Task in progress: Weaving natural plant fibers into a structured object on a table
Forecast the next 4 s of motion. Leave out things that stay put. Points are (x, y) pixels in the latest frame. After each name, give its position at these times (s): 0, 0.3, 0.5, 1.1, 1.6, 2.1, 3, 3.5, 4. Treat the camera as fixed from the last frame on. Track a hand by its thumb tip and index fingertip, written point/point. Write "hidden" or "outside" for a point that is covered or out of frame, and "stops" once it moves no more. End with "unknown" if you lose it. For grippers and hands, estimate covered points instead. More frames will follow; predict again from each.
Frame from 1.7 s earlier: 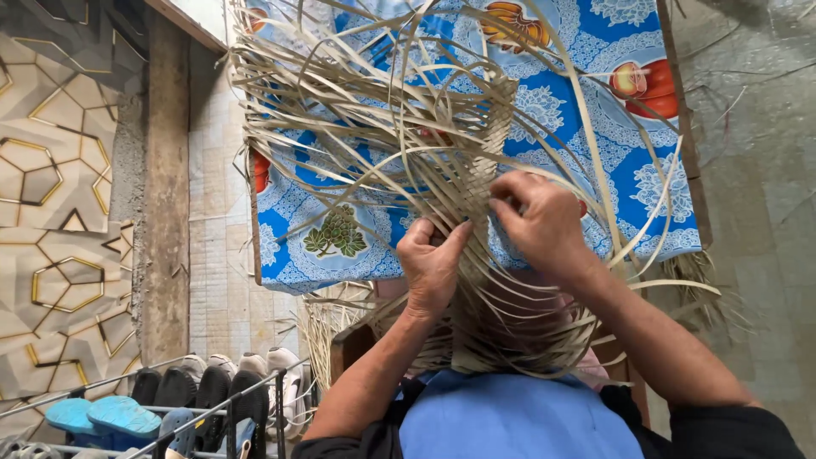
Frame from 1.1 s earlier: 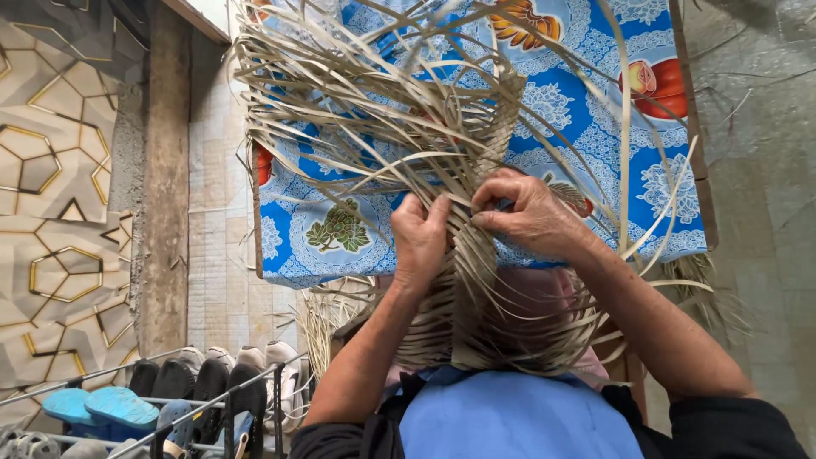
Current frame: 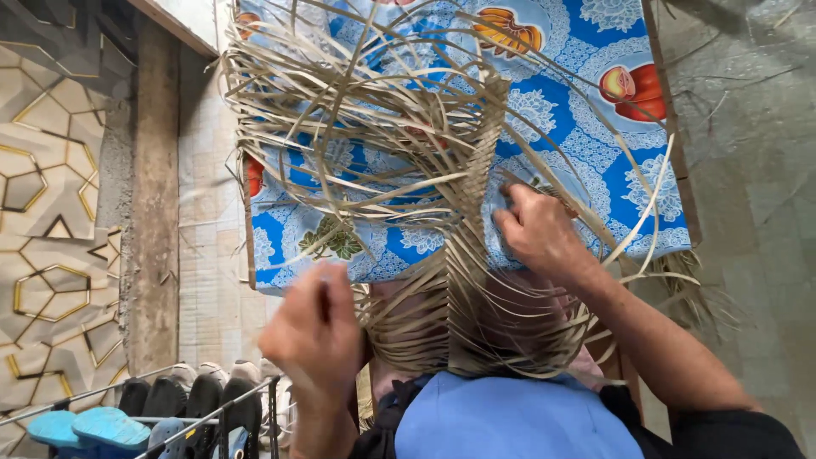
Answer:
left hand: (333, 266)/(331, 266) (441, 237)/(426, 224) (446, 233)/(430, 230) (440, 251)/(441, 253) (444, 252)/(445, 249) (449, 252)/(448, 250) (448, 252)/(446, 252) (450, 248)/(450, 254) (447, 249)/(446, 247)
right hand: (493, 214)/(498, 195) (476, 216)/(480, 217) (457, 231)/(461, 212) (454, 220)/(471, 218) (444, 221)/(473, 221) (441, 230)/(473, 225) (434, 243)/(452, 228) (434, 241)/(448, 230) (440, 251)/(447, 241)

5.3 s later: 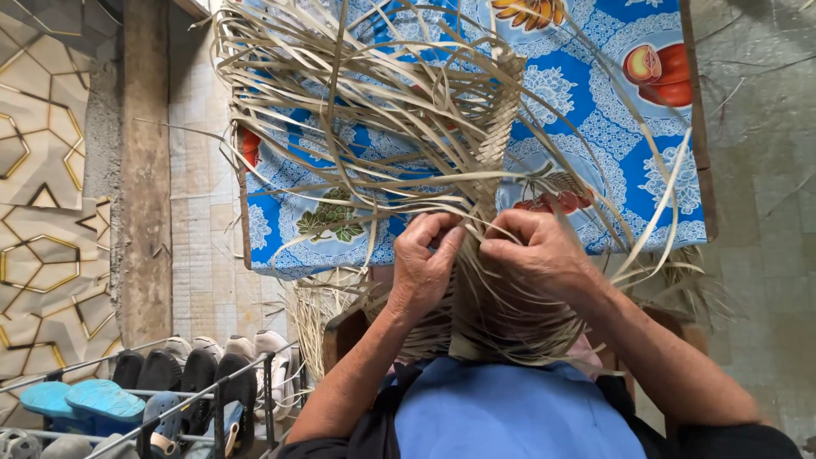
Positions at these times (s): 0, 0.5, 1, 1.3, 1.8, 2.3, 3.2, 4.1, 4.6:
left hand: (463, 227)/(463, 221) (467, 225)/(460, 225) (459, 220)/(455, 229) (454, 221)/(447, 236) (459, 217)/(457, 226) (462, 219)/(456, 231) (463, 212)/(464, 219) (457, 213)/(453, 224) (453, 211)/(455, 212)
right hand: (486, 247)/(482, 240) (481, 221)/(460, 206) (466, 203)/(451, 200) (467, 240)/(465, 226) (482, 235)/(487, 222) (487, 243)/(488, 242) (476, 213)/(454, 217) (471, 180)/(478, 191) (499, 237)/(503, 238)

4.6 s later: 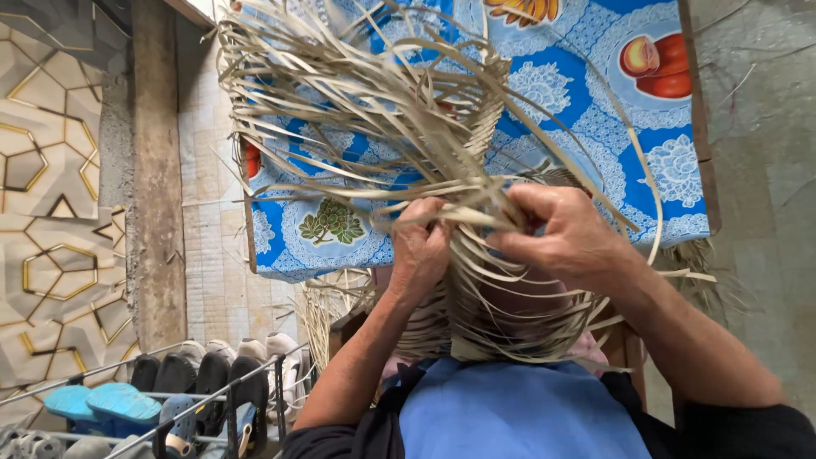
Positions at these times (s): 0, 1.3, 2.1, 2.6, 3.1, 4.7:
left hand: (448, 211)/(451, 212) (451, 202)/(448, 210) (452, 202)/(447, 215) (461, 201)/(453, 217) (478, 205)/(463, 210) (530, 242)/(556, 216)
right hand: (492, 236)/(496, 237) (463, 215)/(460, 232) (449, 192)/(441, 188) (466, 232)/(469, 231) unknown

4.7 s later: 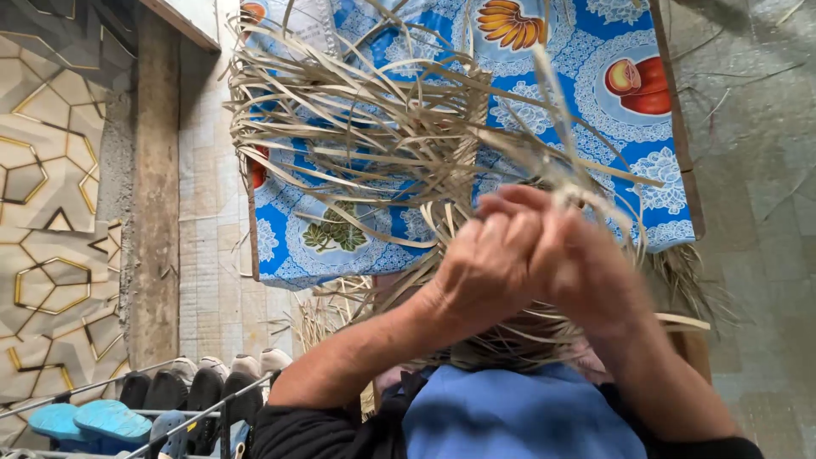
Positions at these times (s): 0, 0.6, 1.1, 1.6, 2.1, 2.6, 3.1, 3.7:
woven palm-leaf piece with loose strips: (456, 214) (459, 213) (453, 216) (452, 213) (461, 221) (489, 225) (467, 221) (466, 210)
left hand: (526, 235)/(548, 212) (443, 231)/(463, 245) (285, 88)/(250, 102) (447, 221)/(431, 233) (452, 237)/(445, 249) (394, 249)/(388, 268) (454, 235)/(439, 255) (478, 213)/(461, 206)
right hand: (546, 220)/(503, 198) (558, 343)/(517, 244) (633, 226)/(613, 173) (501, 174)/(510, 179) (481, 193)/(472, 193) (496, 219)/(498, 213) (467, 221)/(474, 215) (468, 184)/(471, 179)

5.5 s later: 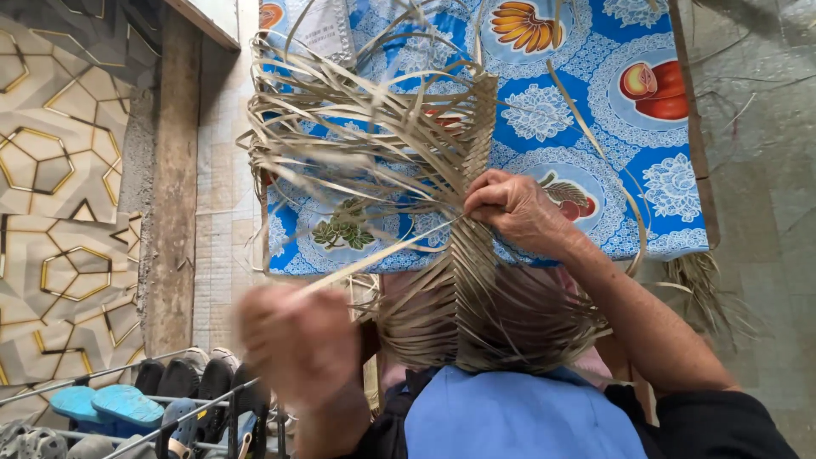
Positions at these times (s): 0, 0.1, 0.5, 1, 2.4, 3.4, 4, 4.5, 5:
left hand: (311, 314)/(294, 313) (180, 321)/(154, 330) (421, 233)/(402, 218) (445, 238)/(441, 234) (448, 238)/(449, 238) (452, 237)/(451, 240) (448, 239)/(452, 235) (459, 238)/(456, 239) (451, 237)/(451, 240)
right hand: (469, 213)/(465, 219) (471, 210)/(463, 209) (496, 167)/(489, 160) (465, 212)/(473, 188) (461, 213)/(452, 196) (458, 214)/(468, 201) (453, 228)/(465, 203) (449, 230)/(462, 206) (479, 192)/(497, 184)

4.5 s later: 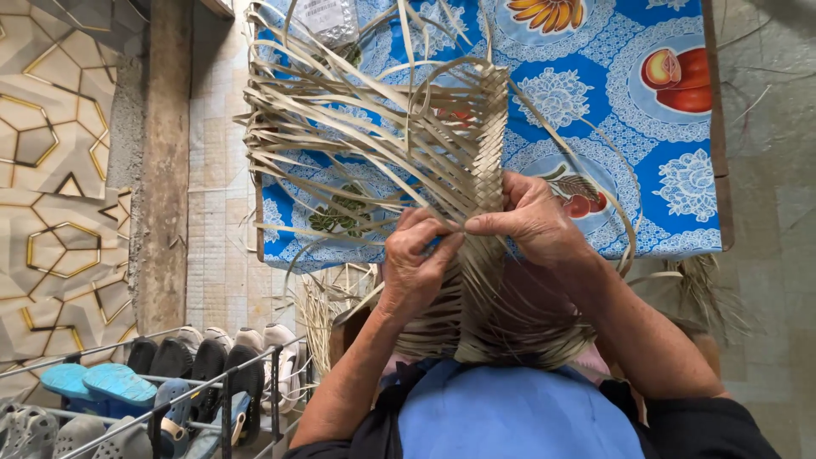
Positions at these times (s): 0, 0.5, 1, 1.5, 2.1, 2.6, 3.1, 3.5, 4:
left hand: (464, 231)/(460, 232) (455, 230)/(455, 232) (451, 223)/(460, 223) (451, 220)/(454, 222) (457, 218)/(460, 220) (456, 222)/(457, 217) (451, 217)/(450, 222) (449, 215)/(450, 224) (447, 210)/(450, 211)
right hand: (453, 223)/(468, 197) (487, 183)/(507, 175) (456, 253)/(462, 246) (481, 249)/(483, 254) (474, 243)/(478, 238) (474, 227)/(459, 225) (469, 219)/(436, 199) (444, 207)/(441, 210) (492, 249)/(500, 252)

